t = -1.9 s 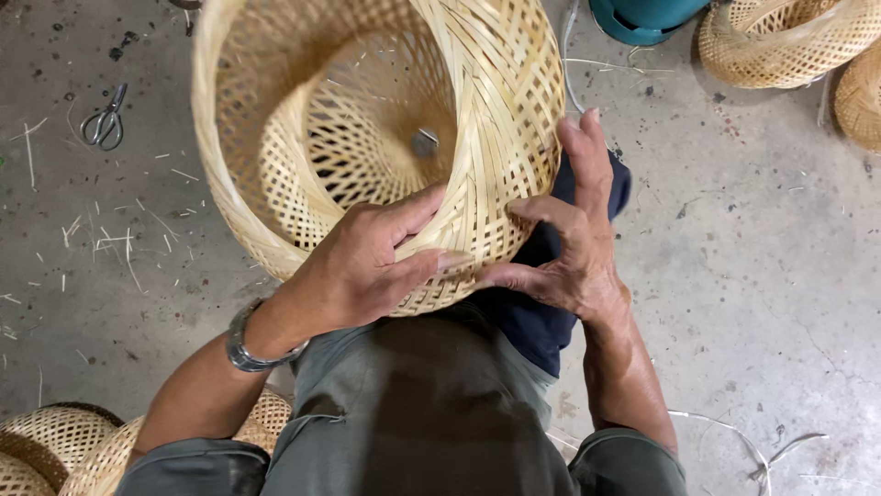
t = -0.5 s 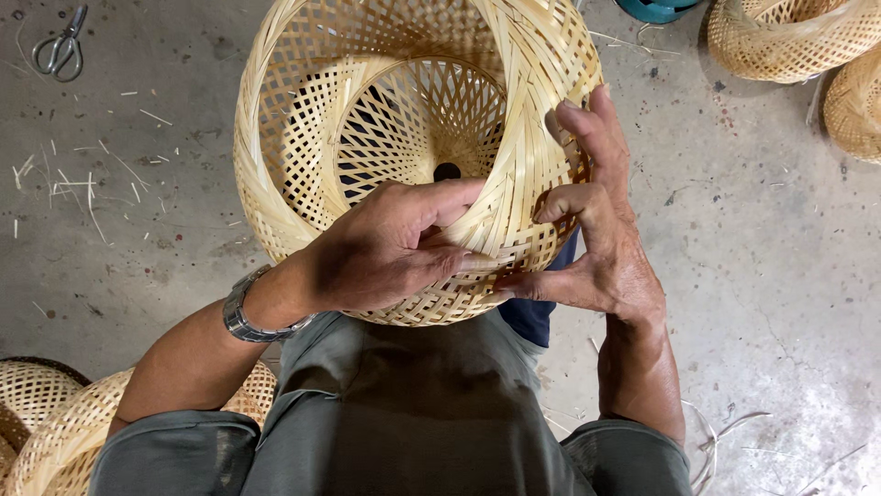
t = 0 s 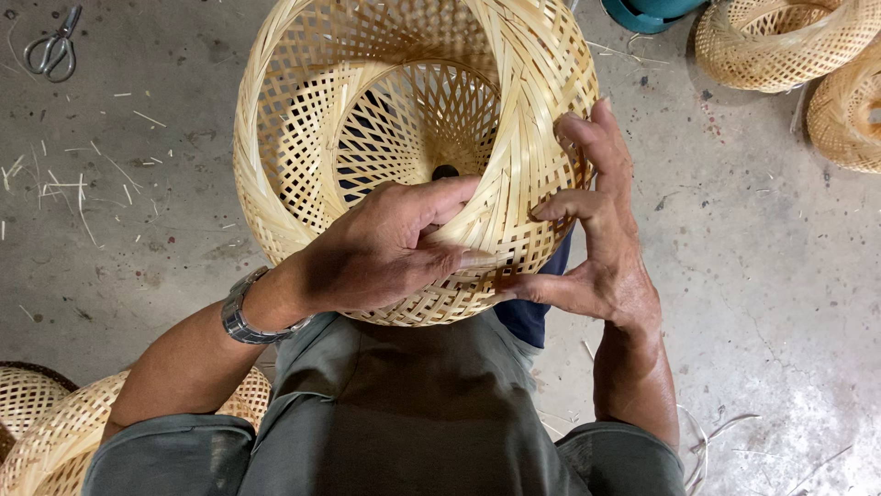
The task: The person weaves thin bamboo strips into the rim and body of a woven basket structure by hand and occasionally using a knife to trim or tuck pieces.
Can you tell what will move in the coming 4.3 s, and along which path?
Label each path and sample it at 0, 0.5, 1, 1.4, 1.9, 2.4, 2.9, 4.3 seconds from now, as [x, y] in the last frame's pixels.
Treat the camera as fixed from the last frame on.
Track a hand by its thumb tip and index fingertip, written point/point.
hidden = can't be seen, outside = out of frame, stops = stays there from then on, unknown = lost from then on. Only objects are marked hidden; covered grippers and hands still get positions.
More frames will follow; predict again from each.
right hand: [499, 286]/[545, 209] [519, 285]/[559, 192] [517, 292]/[546, 204] [517, 290]/[545, 204] [524, 295]/[553, 194] [520, 286]/[553, 206] [519, 287]/[554, 208] [541, 271]/[580, 167]

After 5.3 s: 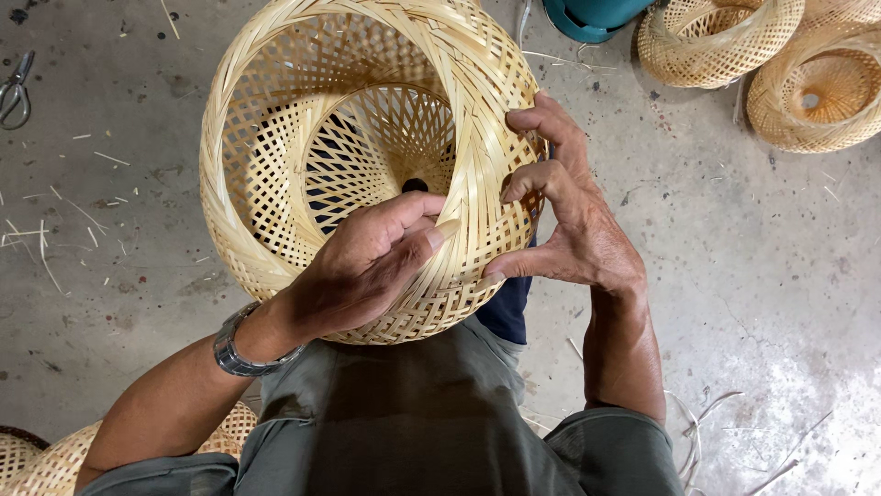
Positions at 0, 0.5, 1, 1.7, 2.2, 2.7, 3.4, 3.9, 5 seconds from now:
large woven bamboo basket: [373, 165] [380, 128] [375, 136] [374, 138] [375, 135] [377, 129] [340, 95] [302, 82] [321, 95]
left hand: [440, 235]/[463, 215] [391, 236]/[407, 183] [397, 244]/[393, 198] [406, 248]/[403, 200] [402, 242]/[405, 197] [388, 259]/[413, 186] [429, 217]/[429, 118] [437, 207]/[427, 121] [419, 191]/[427, 141]
right hand: [488, 280]/[512, 194] [489, 274]/[523, 162] [469, 233]/[494, 175] [469, 237]/[500, 168] [465, 235]/[497, 164] [478, 223]/[510, 157] [448, 253]/[450, 210] [450, 247]/[468, 191] [485, 227]/[509, 185]

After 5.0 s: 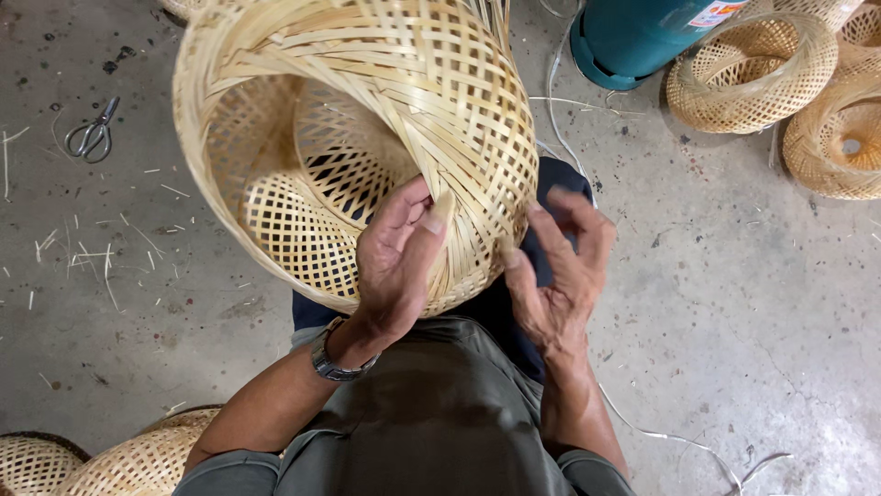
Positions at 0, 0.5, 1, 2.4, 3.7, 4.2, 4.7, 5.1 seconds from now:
large woven bamboo basket: [357, 135] [351, 116] [357, 116] [330, 121] [288, 122] [285, 117] [297, 122] [297, 123]
left hand: [441, 220]/[450, 174] [433, 222]/[450, 186] [412, 194]/[425, 185] [417, 259]/[416, 204] [374, 163]/[407, 150] [373, 169]/[401, 176] [387, 193]/[416, 186] [394, 197]/[415, 178]
right hand: [506, 254]/[528, 214] [469, 265]/[566, 169] [436, 262]/[519, 175] [442, 241]/[513, 132] [417, 248]/[427, 218] [415, 248]/[427, 209] [422, 246]/[433, 209] [415, 257]/[435, 209]

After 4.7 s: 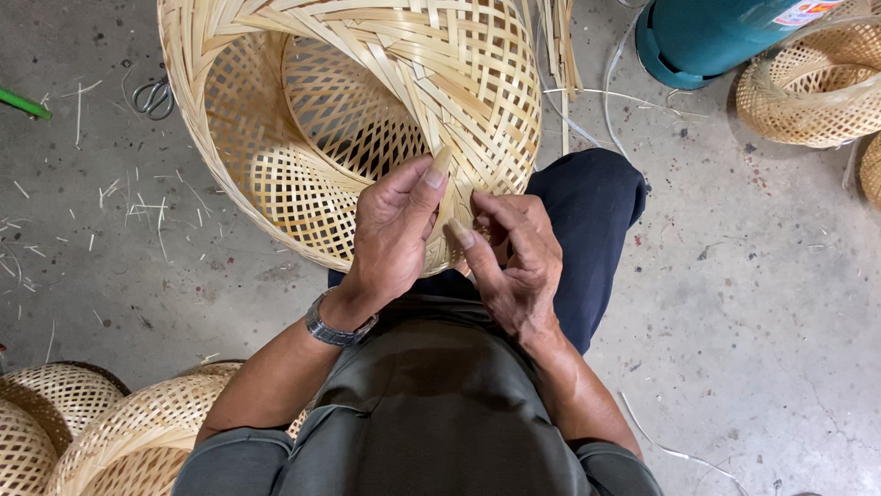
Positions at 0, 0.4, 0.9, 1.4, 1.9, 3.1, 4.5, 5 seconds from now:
left hand: [432, 175]/[462, 170] [438, 180]/[462, 162] [439, 180]/[460, 162] [439, 176]/[460, 162] [440, 175]/[462, 162] [445, 187]/[471, 184] [450, 195]/[473, 193] [453, 204]/[472, 194]
right hand: [460, 233]/[477, 196] [452, 244]/[479, 197] [452, 248]/[479, 197] [448, 252]/[475, 199] [444, 257]/[475, 196] [459, 216]/[482, 208] [455, 212]/[469, 207] [462, 212]/[471, 206]

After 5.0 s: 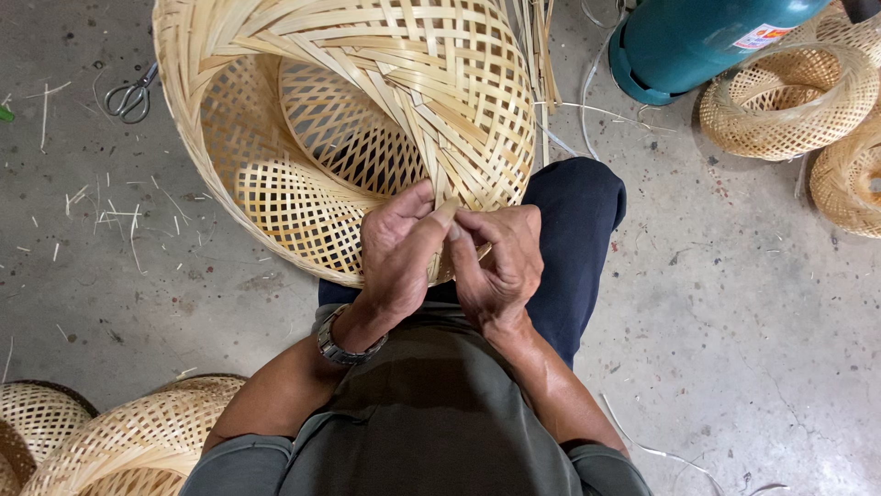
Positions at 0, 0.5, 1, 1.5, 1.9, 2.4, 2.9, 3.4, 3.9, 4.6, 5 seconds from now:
left hand: [442, 212]/[461, 202] [424, 203]/[448, 185] [415, 193]/[443, 188] [448, 208]/[455, 177] [449, 208]/[461, 166] [454, 217]/[468, 180] [455, 224]/[473, 183] [452, 232]/[476, 191] [449, 229]/[468, 186] [444, 200]/[453, 198] [440, 195]/[455, 184]
right hand: [451, 220]/[461, 214] [457, 214]/[468, 211] [467, 211]/[542, 145] [454, 227]/[536, 170] [471, 250]/[510, 213] [472, 238]/[479, 204] [474, 236]/[476, 208] [475, 239]/[477, 219] [476, 245]/[482, 223] [458, 240]/[477, 224] [453, 231]/[472, 223]

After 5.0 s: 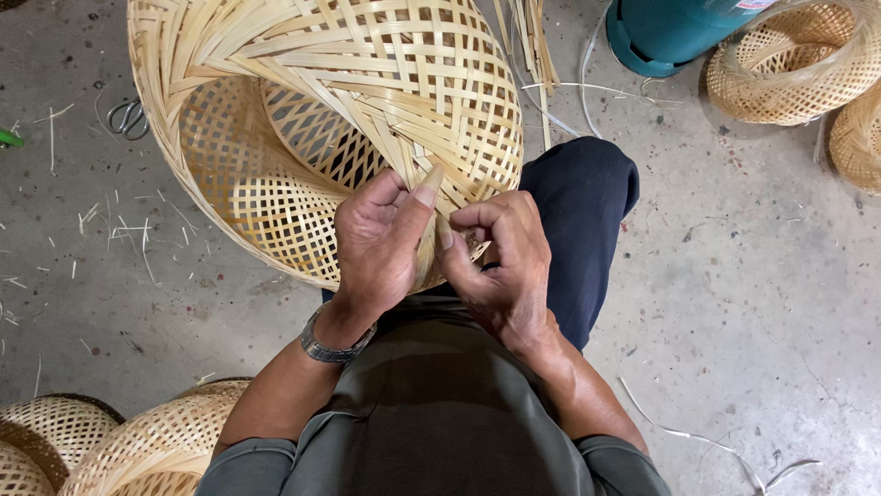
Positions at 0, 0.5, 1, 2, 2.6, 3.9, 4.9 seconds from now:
large woven bamboo basket: [325, 113] [335, 113] [339, 115] [348, 124] [356, 111] [332, 107] [329, 110]
left hand: [428, 191]/[443, 180] [408, 201]/[430, 191] [416, 201]/[443, 194] [454, 216]/[457, 190] [425, 175]/[443, 149] [403, 174]/[433, 167] [420, 177]/[445, 171]
right hand: [445, 228]/[463, 218] [451, 231]/[480, 199] [450, 217]/[457, 196] [458, 251]/[555, 140] [452, 252]/[538, 148] [450, 229]/[471, 218] [450, 228]/[466, 209]

